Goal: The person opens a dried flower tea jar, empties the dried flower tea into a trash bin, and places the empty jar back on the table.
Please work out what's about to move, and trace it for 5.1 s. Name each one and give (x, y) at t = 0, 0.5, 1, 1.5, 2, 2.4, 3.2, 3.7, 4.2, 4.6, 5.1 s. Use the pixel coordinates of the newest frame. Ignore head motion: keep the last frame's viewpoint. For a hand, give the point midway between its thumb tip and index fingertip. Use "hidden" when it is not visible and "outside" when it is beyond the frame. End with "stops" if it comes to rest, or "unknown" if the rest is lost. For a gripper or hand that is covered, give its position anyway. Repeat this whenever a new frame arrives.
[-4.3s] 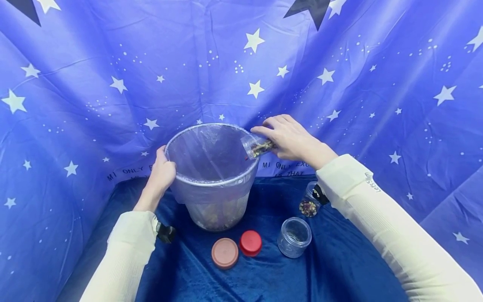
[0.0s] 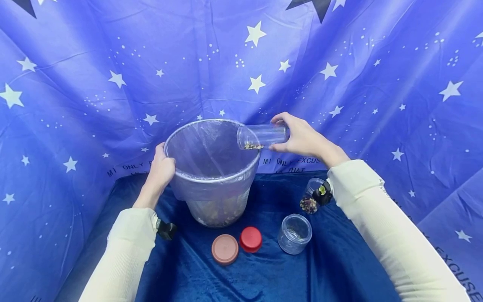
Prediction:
clear open plastic jar: (262, 137) (262, 134) (258, 135) (256, 136) (252, 140) (250, 141) (255, 141) (257, 140) (256, 140) (256, 139) (265, 135)
right hand: (277, 134) (278, 130) (270, 131) (268, 127) (255, 127) (253, 127) (267, 135) (272, 141) (268, 141) (269, 140) (274, 138)

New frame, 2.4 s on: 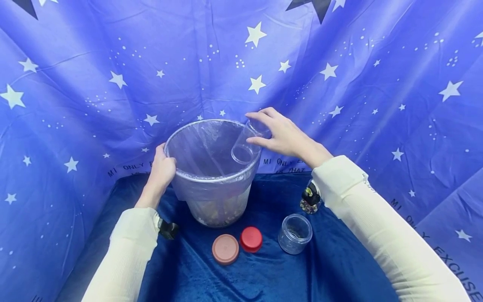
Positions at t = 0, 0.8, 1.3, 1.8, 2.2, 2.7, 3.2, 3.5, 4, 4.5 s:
clear open plastic jar: (251, 141) (255, 141) (257, 140) (256, 141) (257, 140) (265, 135) (275, 137) (286, 140) (289, 144) (289, 153)
right hand: (253, 128) (267, 136) (273, 141) (268, 141) (269, 140) (274, 138) (282, 139) (289, 139) (292, 142) (293, 150)

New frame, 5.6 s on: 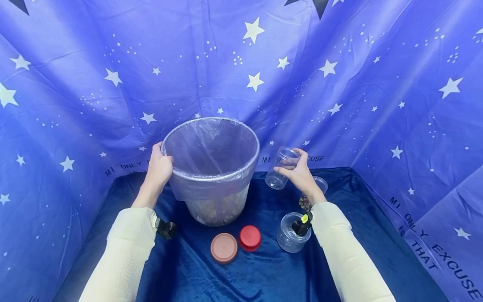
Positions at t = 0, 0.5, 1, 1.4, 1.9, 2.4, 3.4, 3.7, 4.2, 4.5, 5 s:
clear open plastic jar: (281, 169) (282, 173) (278, 182) (278, 188) (278, 193) (280, 197) stops
right hand: (292, 158) (286, 165) (284, 173) (285, 181) (286, 187) (286, 189) stops

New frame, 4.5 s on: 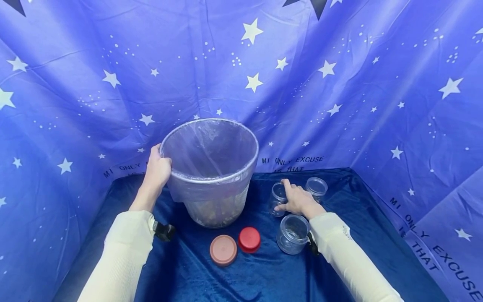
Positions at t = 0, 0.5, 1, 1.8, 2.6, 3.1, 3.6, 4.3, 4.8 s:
left hand: (168, 152) (168, 152) (167, 150) (163, 147) (158, 139) (192, 137) (235, 141) (290, 176) (290, 193)
right hand: (285, 195) (285, 192) (287, 188) (291, 182) (304, 172) (313, 173) (321, 180) (322, 185) (324, 191)

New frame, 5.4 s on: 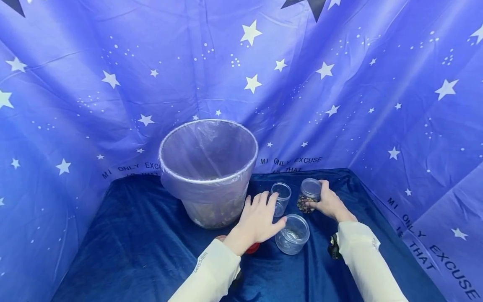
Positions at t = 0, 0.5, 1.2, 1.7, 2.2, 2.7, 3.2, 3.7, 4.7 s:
clear lidded jar of dried flower tea: (309, 196) (308, 198) (306, 199) (307, 195) (308, 190) (299, 187) (291, 188) (279, 197) (272, 210)
left hand: (287, 205) (283, 205) (280, 204) (277, 197) (276, 198) (275, 198) (271, 198) (272, 198) (268, 209)
right hand: (320, 193) (318, 198) (313, 200) (316, 198) (317, 193) (309, 190) (301, 189) (290, 197) (280, 211)

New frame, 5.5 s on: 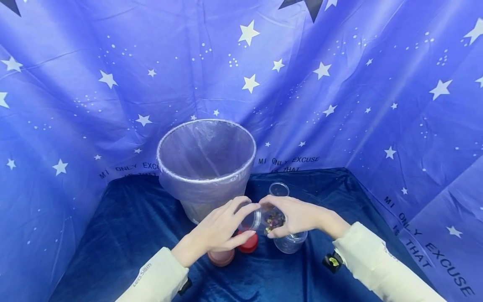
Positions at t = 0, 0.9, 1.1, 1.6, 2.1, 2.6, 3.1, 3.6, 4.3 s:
left hand: (263, 219) (262, 217) (262, 220) (263, 217) (261, 212) (269, 227) (267, 222) (268, 225) (264, 220)
right hand: (268, 221) (268, 224) (267, 227) (267, 230) (269, 225) (271, 230) (274, 229) (273, 232) (270, 230)

